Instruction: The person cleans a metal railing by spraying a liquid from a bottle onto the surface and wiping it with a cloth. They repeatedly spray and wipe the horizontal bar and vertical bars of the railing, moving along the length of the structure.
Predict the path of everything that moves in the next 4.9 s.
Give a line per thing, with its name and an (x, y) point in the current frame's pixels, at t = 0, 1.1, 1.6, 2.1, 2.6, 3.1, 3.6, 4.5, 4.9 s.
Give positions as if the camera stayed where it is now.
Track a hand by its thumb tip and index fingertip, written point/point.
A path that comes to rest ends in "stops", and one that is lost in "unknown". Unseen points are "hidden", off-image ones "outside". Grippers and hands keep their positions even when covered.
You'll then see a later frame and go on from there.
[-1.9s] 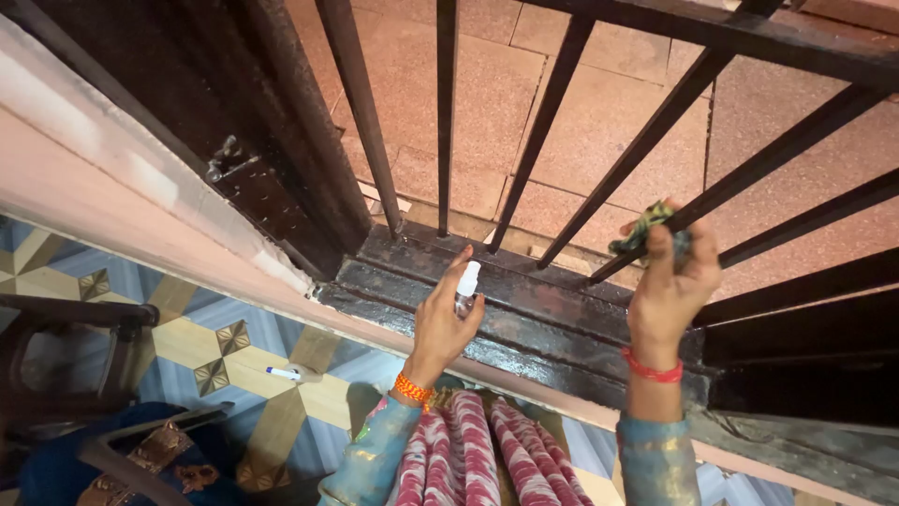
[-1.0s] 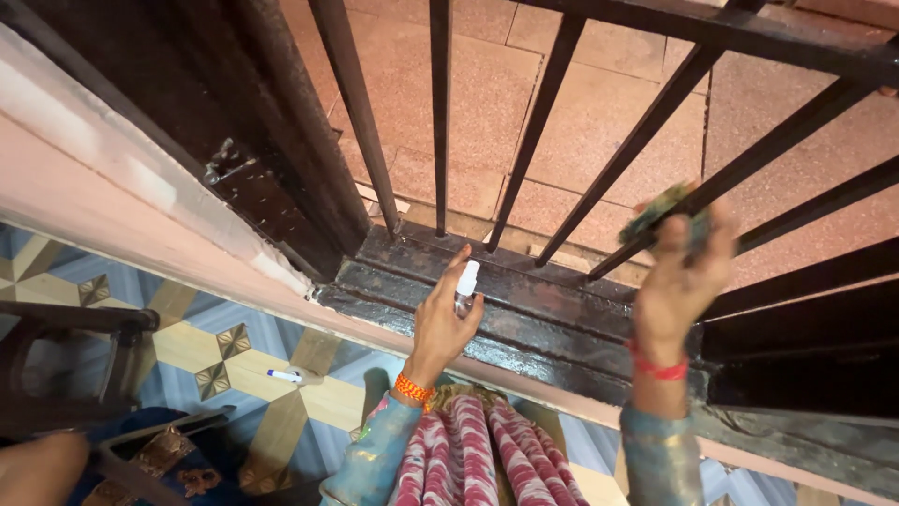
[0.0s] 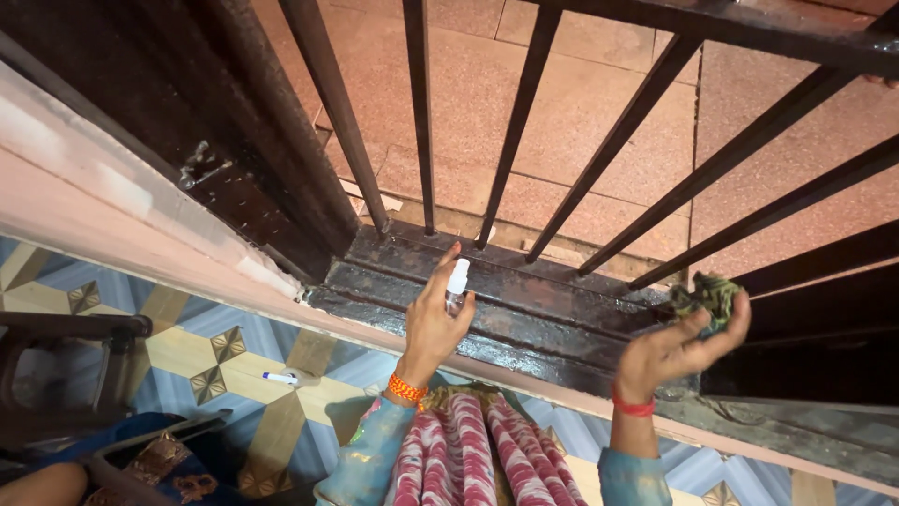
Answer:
green patterned cloth: (707, 301) (807, 173) (650, 267) (771, 199) (671, 251) (645, 279) (592, 257) (640, 211) (592, 257)
right hand: (708, 320)/(741, 295) (856, 175)/(813, 158) (666, 267)/(662, 254) (798, 206)/(789, 183) (689, 248)/(682, 230) (630, 287)/(672, 260) (587, 271)/(601, 245) (667, 201)/(649, 190) (600, 254)/(595, 243)

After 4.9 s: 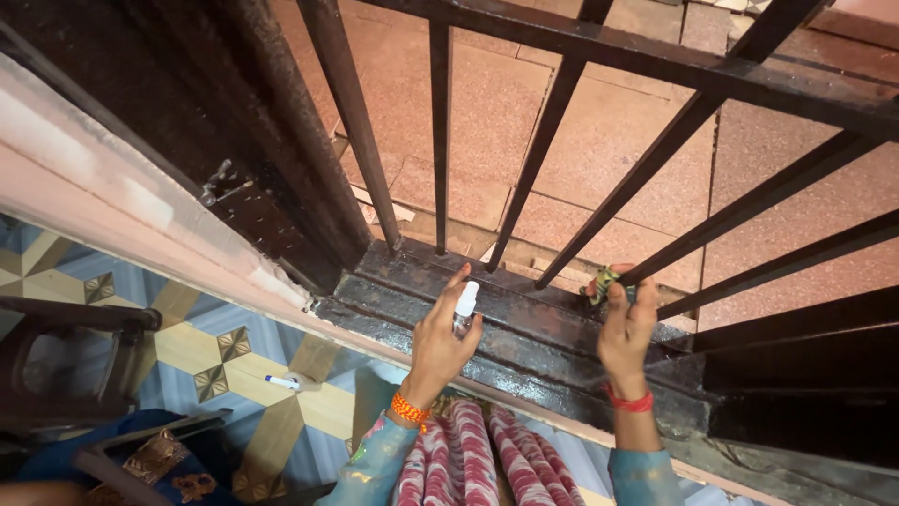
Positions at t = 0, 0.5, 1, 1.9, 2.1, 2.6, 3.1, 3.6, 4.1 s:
small clear spray bottle with white nozzle: (464, 312) (464, 313) (464, 315) (464, 316) (465, 318) (466, 317) (461, 312) (431, 314) (455, 326)
green patterned cloth: (607, 285) (664, 242) (642, 263) (564, 285) (554, 259) (642, 161) (576, 245) (592, 309) (574, 339)
left hand: (476, 316)/(469, 283) (475, 316)/(467, 281) (477, 315)/(468, 279) (479, 319)/(469, 287) (480, 319)/(469, 284) (479, 322)/(469, 283) (480, 318)/(466, 269) (454, 316)/(433, 293) (473, 340)/(464, 295)
right hand: (615, 284)/(610, 272) (686, 248)/(680, 215) (654, 257)/(648, 240) (558, 290)/(576, 254) (557, 266)/(573, 230) (662, 146)/(647, 113) (577, 240)/(580, 226) (584, 311)/(597, 287) (574, 361)/(566, 332)

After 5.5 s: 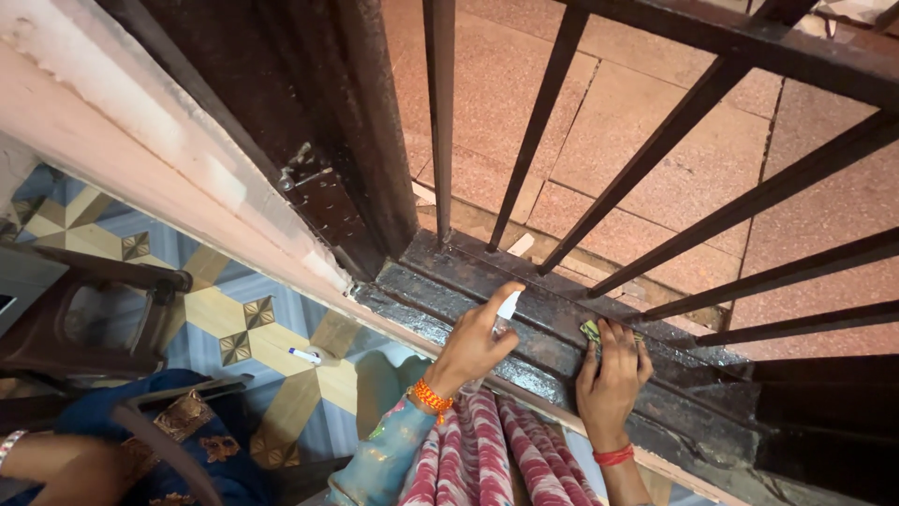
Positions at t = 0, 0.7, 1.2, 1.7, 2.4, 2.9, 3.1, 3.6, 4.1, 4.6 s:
small clear spray bottle with white nozzle: (497, 326) (493, 326) (465, 340) (465, 339) (462, 339) (463, 339) (462, 339) (463, 337) (494, 335) (492, 334)
green patterned cloth: (597, 335) (587, 327) (619, 336) (651, 346) hidden hidden hidden hidden hidden hidden
left hand: (511, 332)/(519, 280) (506, 331)/(514, 278) (484, 329)/(477, 277) (488, 329)/(483, 274) (484, 329)/(481, 274) (484, 330)/(482, 275) (484, 332)/(482, 276) (484, 327)/(484, 272) (521, 329)/(518, 273) (517, 326)/(512, 273)
right hand: (594, 345)/(602, 321) (585, 339)/(594, 317) (499, 304)/(500, 274) (629, 354)/(639, 334) (509, 319)/(503, 290) (546, 314)/(546, 292) (488, 297)/(481, 261) (602, 350)/(596, 324) (645, 358)/(644, 347) (601, 360)/(594, 332)

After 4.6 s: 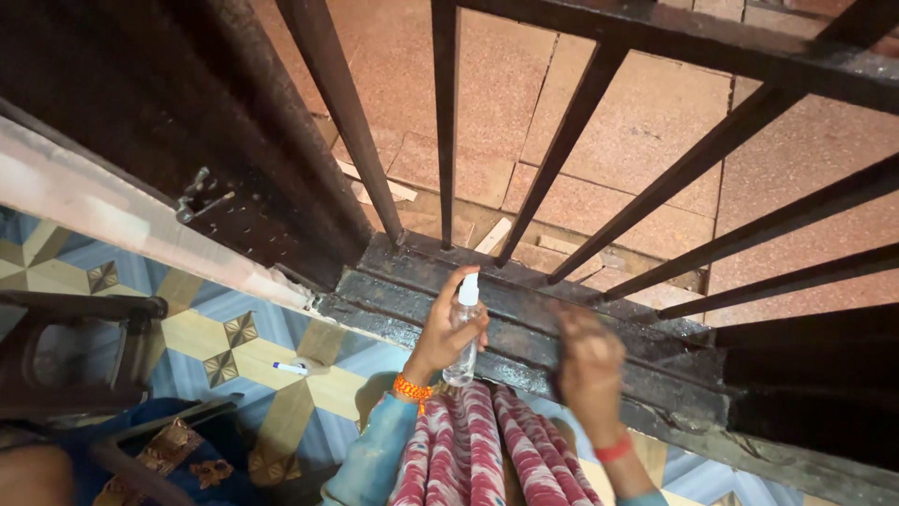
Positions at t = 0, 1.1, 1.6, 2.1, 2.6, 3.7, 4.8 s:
green patterned cloth: hidden hidden (649, 343) (530, 293) (491, 290) hidden hidden
right hand: (575, 344)/(564, 317) (615, 350)/(612, 322) (638, 347)/(663, 329) (526, 304)/(530, 300) (494, 312)/(484, 282) (512, 301)/(505, 283) (517, 313)/(509, 280)

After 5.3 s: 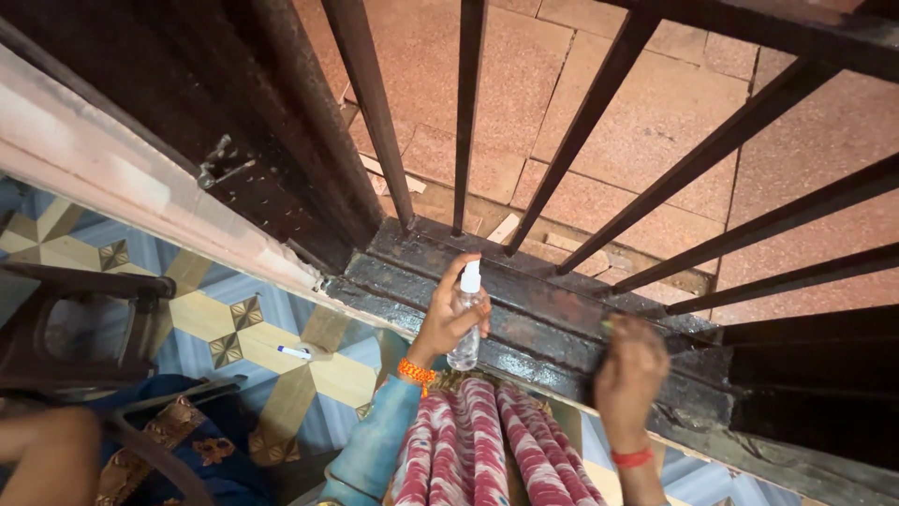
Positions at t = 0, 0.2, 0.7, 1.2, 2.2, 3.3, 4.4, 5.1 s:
green patterned cloth: (615, 329) (659, 333) (525, 288) hidden hidden hidden (559, 298) (587, 324)
right hand: (622, 347)/(613, 318) (653, 350)/(656, 328) (523, 314)/(512, 282) (617, 334)/(615, 319) (611, 333)/(609, 313) (529, 316)/(527, 277) (557, 309)/(560, 300) (595, 348)/(589, 314)

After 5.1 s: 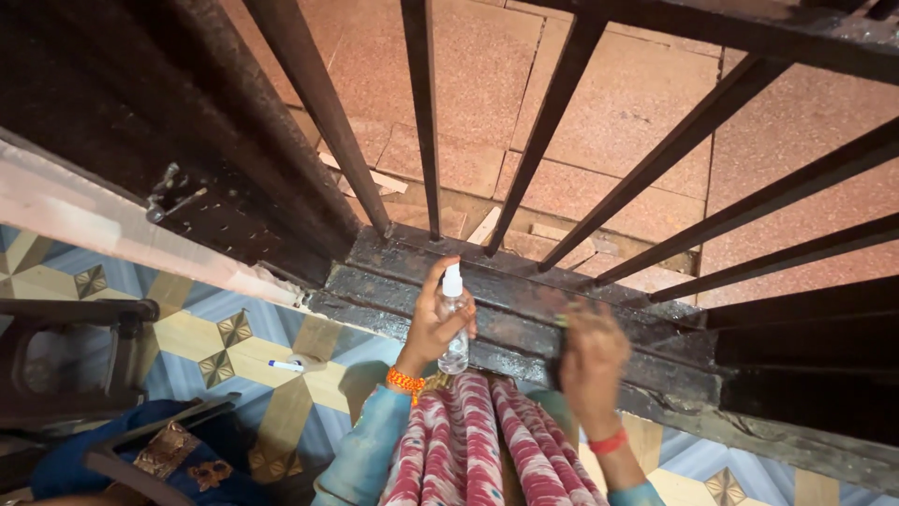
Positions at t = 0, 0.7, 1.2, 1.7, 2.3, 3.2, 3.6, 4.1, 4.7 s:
green patterned cloth: (569, 319) (504, 286) (609, 325) (611, 328) (612, 331) (559, 304) (595, 318) (563, 314) (472, 290)
right hand: (578, 342)/(569, 309) (500, 308)/(496, 280) (609, 337)/(614, 311) (487, 302)/(480, 267) (611, 344)/(610, 316) (554, 335)/(544, 307) (592, 321)/(605, 303) (553, 313)/(574, 299) (471, 315)/(472, 263)

